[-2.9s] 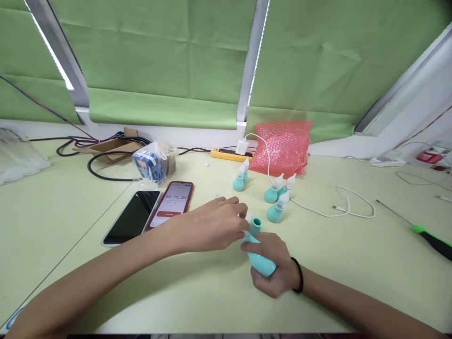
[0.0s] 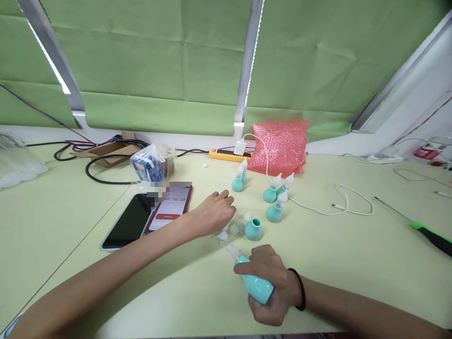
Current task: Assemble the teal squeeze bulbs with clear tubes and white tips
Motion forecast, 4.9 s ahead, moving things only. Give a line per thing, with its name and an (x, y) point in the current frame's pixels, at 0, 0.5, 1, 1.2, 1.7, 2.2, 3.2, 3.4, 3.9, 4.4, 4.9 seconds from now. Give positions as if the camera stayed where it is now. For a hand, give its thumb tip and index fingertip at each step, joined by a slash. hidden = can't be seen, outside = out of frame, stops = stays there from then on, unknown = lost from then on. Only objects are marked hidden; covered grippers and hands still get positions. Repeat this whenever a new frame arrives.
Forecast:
teal squeeze bulb: (256, 282) (258, 266) (254, 271) (257, 298) (249, 262) (278, 229) (241, 204) stops
teal squeeze bulb: (274, 213) (274, 213) (274, 213) (274, 213) (274, 213) (274, 213) (274, 213) (274, 213) (277, 213) (244, 266) (246, 268)
white tip: (283, 197) (283, 197) (283, 197) (283, 197) (283, 197) (283, 197) hidden hidden (292, 195) (222, 264) (218, 248)
clear tube: (280, 203) (280, 203) (280, 203) (280, 203) (280, 203) hidden hidden hidden (286, 203) (233, 265) (229, 265)
left hand: (231, 212)/(225, 216) (259, 240)/(241, 242) (262, 249)/(229, 260) (264, 232)/(233, 257) (231, 195)/(229, 193) (228, 202)/(233, 202) (225, 187)/(226, 191) (240, 208)/(243, 210) (242, 294)/(244, 293) (232, 261)/(216, 273) (226, 245)/(223, 253)
right hand: (260, 297)/(235, 276) (252, 269)/(242, 268) (245, 283)/(241, 289) (245, 314)/(240, 308) (251, 274)/(237, 278) (270, 236)/(280, 235) (243, 190)/(249, 188) (276, 186)/(286, 174) (279, 210)/(278, 208) (239, 269)/(235, 267) (237, 270)/(230, 264)

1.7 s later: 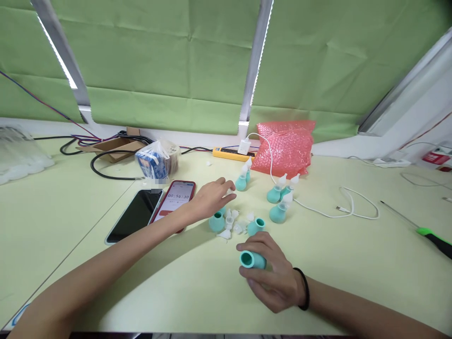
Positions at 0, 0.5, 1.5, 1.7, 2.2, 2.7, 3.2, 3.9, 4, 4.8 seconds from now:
teal squeeze bulb: (254, 261) (284, 229) (247, 203) stops
teal squeeze bulb: (278, 214) (278, 214) (278, 214) (278, 214) (283, 213) (248, 265) (251, 267) (251, 257) stops
white tip: (288, 198) (288, 198) hidden hidden (299, 195) (226, 262) (222, 245) hidden hidden hidden
clear tube: (284, 204) hidden hidden hidden (292, 203) (238, 264) (234, 263) (236, 249) (235, 248) (231, 248)
left hand: (236, 194)/(234, 191) (233, 201)/(237, 200) (231, 185)/(232, 189) (248, 206)/(250, 209) (246, 293)/(249, 291) (237, 259)/(220, 271) (232, 243)/(227, 251) (222, 244)/(241, 236) (222, 245)/(238, 239) (233, 256)/(240, 250)
right hand: (256, 273)/(243, 276) (276, 236)/(286, 235) (249, 189)/(254, 187) (282, 186)/(294, 174) (285, 210)/(284, 208) (243, 268)/(239, 266) (241, 268)/(234, 262) (240, 260)/(234, 254) (240, 258)/(233, 251) (241, 261)/(235, 259)

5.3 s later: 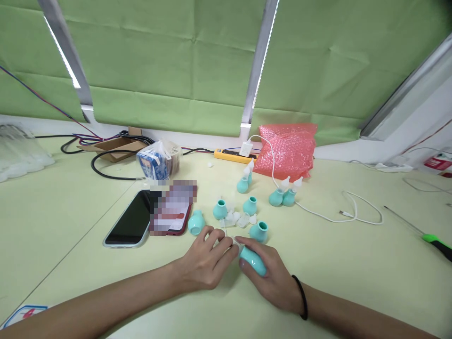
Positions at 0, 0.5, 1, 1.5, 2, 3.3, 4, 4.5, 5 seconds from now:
teal squeeze bulb: (253, 261) (251, 262) (250, 261) (254, 262) (256, 285) (245, 277) (249, 266) (254, 270) (254, 305)
teal squeeze bulb: (196, 222) (196, 222) (196, 222) (196, 222) (196, 222) (204, 211) (206, 202) stops
clear tube: (237, 247) (236, 246) (236, 246) (239, 244) (234, 273) (226, 266) (231, 253) (233, 265) (229, 287)
left hand: (230, 253)/(236, 251) (230, 245)/(233, 248) (227, 250)/(229, 247) (227, 255)/(227, 258) (225, 231)/(229, 233) (207, 214)/(201, 206) (207, 201)/(209, 188) (239, 266)/(223, 259) (248, 288)/(222, 297)
right hand: (244, 262)/(236, 241) (243, 261)/(236, 240) (242, 260)/(234, 240) (243, 258)/(238, 243) (248, 290)/(234, 267) (239, 284)/(224, 259) (241, 269)/(231, 249) (243, 276)/(241, 261) (238, 322)/(243, 311)

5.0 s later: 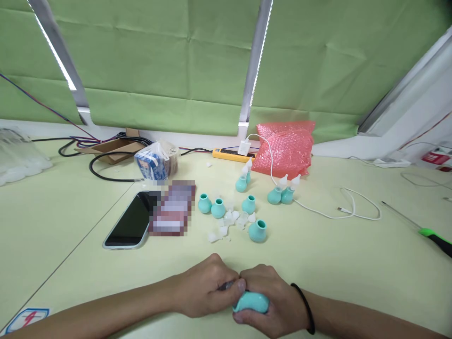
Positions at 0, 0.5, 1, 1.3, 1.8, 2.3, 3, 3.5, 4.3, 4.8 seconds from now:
teal squeeze bulb: (252, 302) (257, 300) (287, 213) (264, 214) stops
teal squeeze bulb: (274, 196) (274, 196) (274, 196) (274, 196) (274, 196) (274, 196) (291, 198) (251, 271) (252, 265) (252, 261)
clear tube: (227, 285) (229, 248) (230, 241) (232, 239) (236, 241) (241, 234) stops
white tip: (283, 181) (283, 181) (283, 181) (283, 181) (283, 181) (283, 181) (328, 188) (229, 269) (221, 223) hidden
clear tube: hidden hidden hidden hidden hidden hidden (311, 193) (243, 269) (240, 260) (233, 251)
left hand: (246, 286)/(221, 296) (230, 252)/(224, 245) (223, 242)/(229, 236) (223, 241)/(228, 238) (226, 246)/(234, 234) (226, 250)/(233, 239) (234, 271)/(244, 249) (239, 278)/(226, 274) (225, 230)/(224, 216) (230, 253)/(235, 246)
right hand: (237, 319)/(242, 309) (246, 308)/(241, 291) (292, 208)/(284, 206) (267, 207)/(266, 209) (263, 208)/(264, 206) (272, 197)/(275, 183) (297, 202)/(312, 185) (246, 277)/(246, 284) (246, 269)/(233, 262) (241, 260)/(239, 252)

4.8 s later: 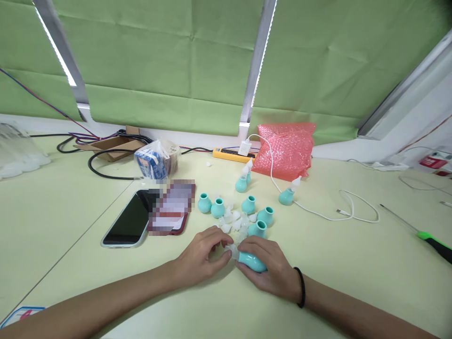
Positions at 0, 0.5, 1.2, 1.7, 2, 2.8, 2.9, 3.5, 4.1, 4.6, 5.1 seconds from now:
teal squeeze bulb: (252, 262) (249, 266) (251, 258) (249, 267) (249, 272) (248, 288) (249, 297) (277, 256) (272, 198) (268, 200) (268, 200)
clear tube: (232, 251) (234, 254) (235, 251) (234, 253) (230, 260) (226, 280) (227, 276) (224, 236) (235, 247) stops
left hand: (230, 253)/(235, 246) (229, 254)/(235, 256) (230, 248)/(233, 245) (228, 246)/(233, 252) (226, 238)/(231, 239) (241, 285)/(225, 292) (245, 284)/(223, 294) (223, 243)/(226, 229) (226, 250)/(228, 241) (222, 245)/(227, 245) (217, 234)/(219, 229)
right hand: (241, 260)/(239, 253) (243, 257)/(236, 258) (244, 257)/(237, 260) (243, 258)/(238, 259) (240, 267)/(238, 265) (234, 302)/(233, 284) (236, 311)/(235, 292) (276, 265)/(268, 244) (274, 196)/(274, 189) (272, 199)/(277, 188) (281, 193)/(305, 174)

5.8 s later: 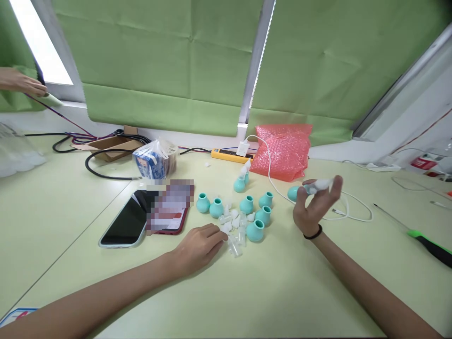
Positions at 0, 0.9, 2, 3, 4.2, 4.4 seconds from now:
teal squeeze bulb: (297, 193) (249, 272) (247, 277) (249, 270) stops
white tip: (323, 185) (226, 262) (228, 238) hidden hidden hidden
left hand: (221, 240)/(226, 242) (229, 267)/(218, 277) (225, 239)/(231, 220) (221, 249)/(229, 251) (225, 257)/(233, 255) (226, 250)/(232, 250)
right hand: (301, 194)/(345, 183) (236, 275)/(228, 257) (235, 284)/(227, 271) (237, 272)/(229, 257) (239, 248)/(236, 263) (238, 249)/(235, 262)

